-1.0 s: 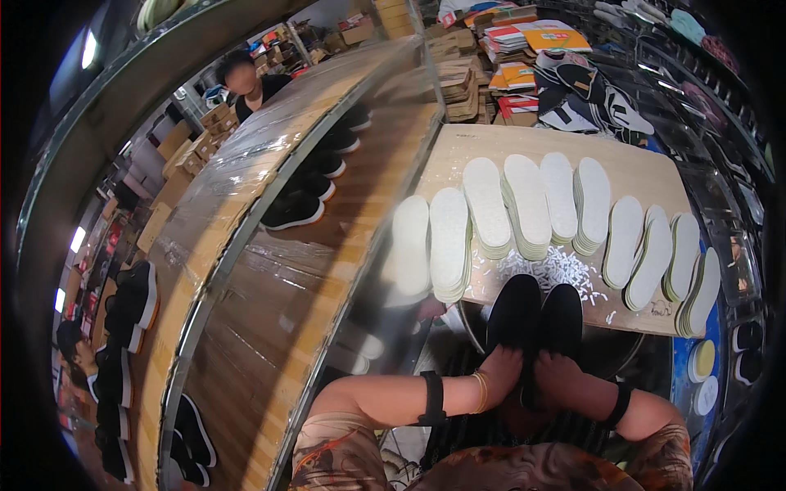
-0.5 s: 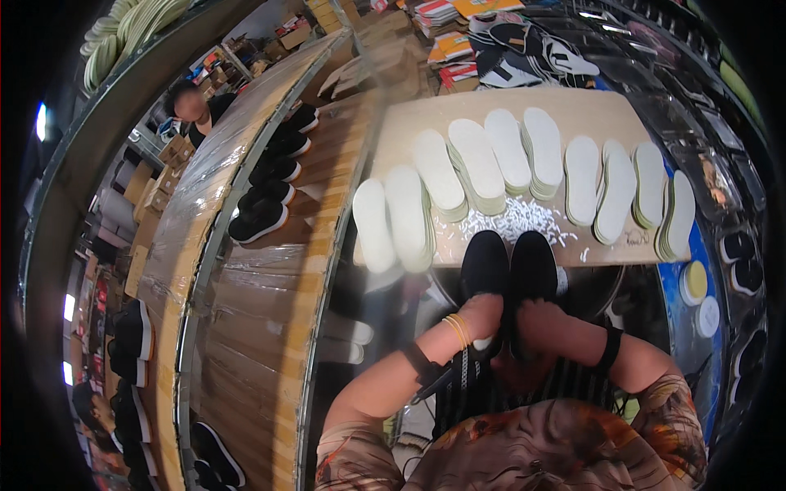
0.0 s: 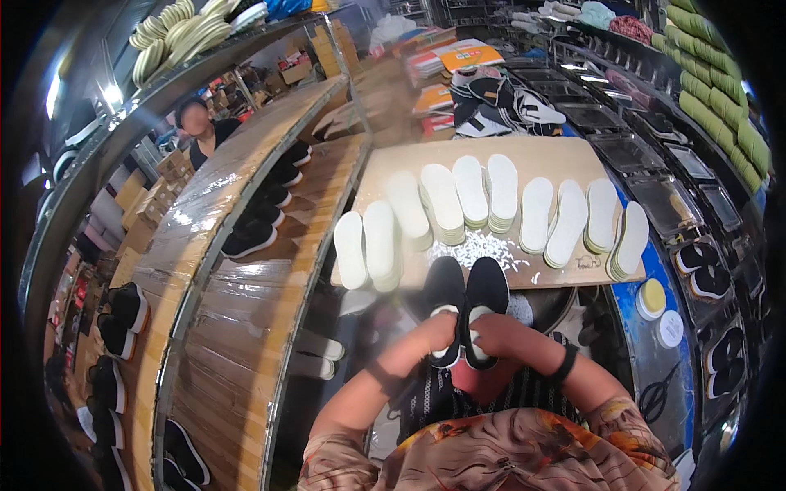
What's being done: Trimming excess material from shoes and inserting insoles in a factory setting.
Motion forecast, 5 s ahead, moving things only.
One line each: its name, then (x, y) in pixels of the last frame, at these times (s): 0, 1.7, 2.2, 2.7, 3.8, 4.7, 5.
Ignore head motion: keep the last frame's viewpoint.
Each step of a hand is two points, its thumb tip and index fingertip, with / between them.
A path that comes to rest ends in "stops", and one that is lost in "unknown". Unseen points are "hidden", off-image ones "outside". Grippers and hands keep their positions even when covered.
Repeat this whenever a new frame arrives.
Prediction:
pair of black slip-on shoes: (467, 298) hidden (262, 197) stops
pair of black slip-on shoes: (703, 270) (703, 270) (713, 258) hidden (460, 295) (463, 294) (474, 298)
left hand: (455, 323)/(454, 317) (361, 242)/(357, 222) (482, 339)/(480, 336) (473, 341)/(471, 338) (433, 315)/(415, 303) (461, 309)/(456, 316) (451, 321)/(450, 326)
right hand: (478, 342)/(478, 334) (580, 294)/(587, 287) (713, 254)/(724, 240) (695, 244)/(702, 235) (491, 361)/(486, 332) (662, 383)/(669, 386) (670, 393)/(677, 389)

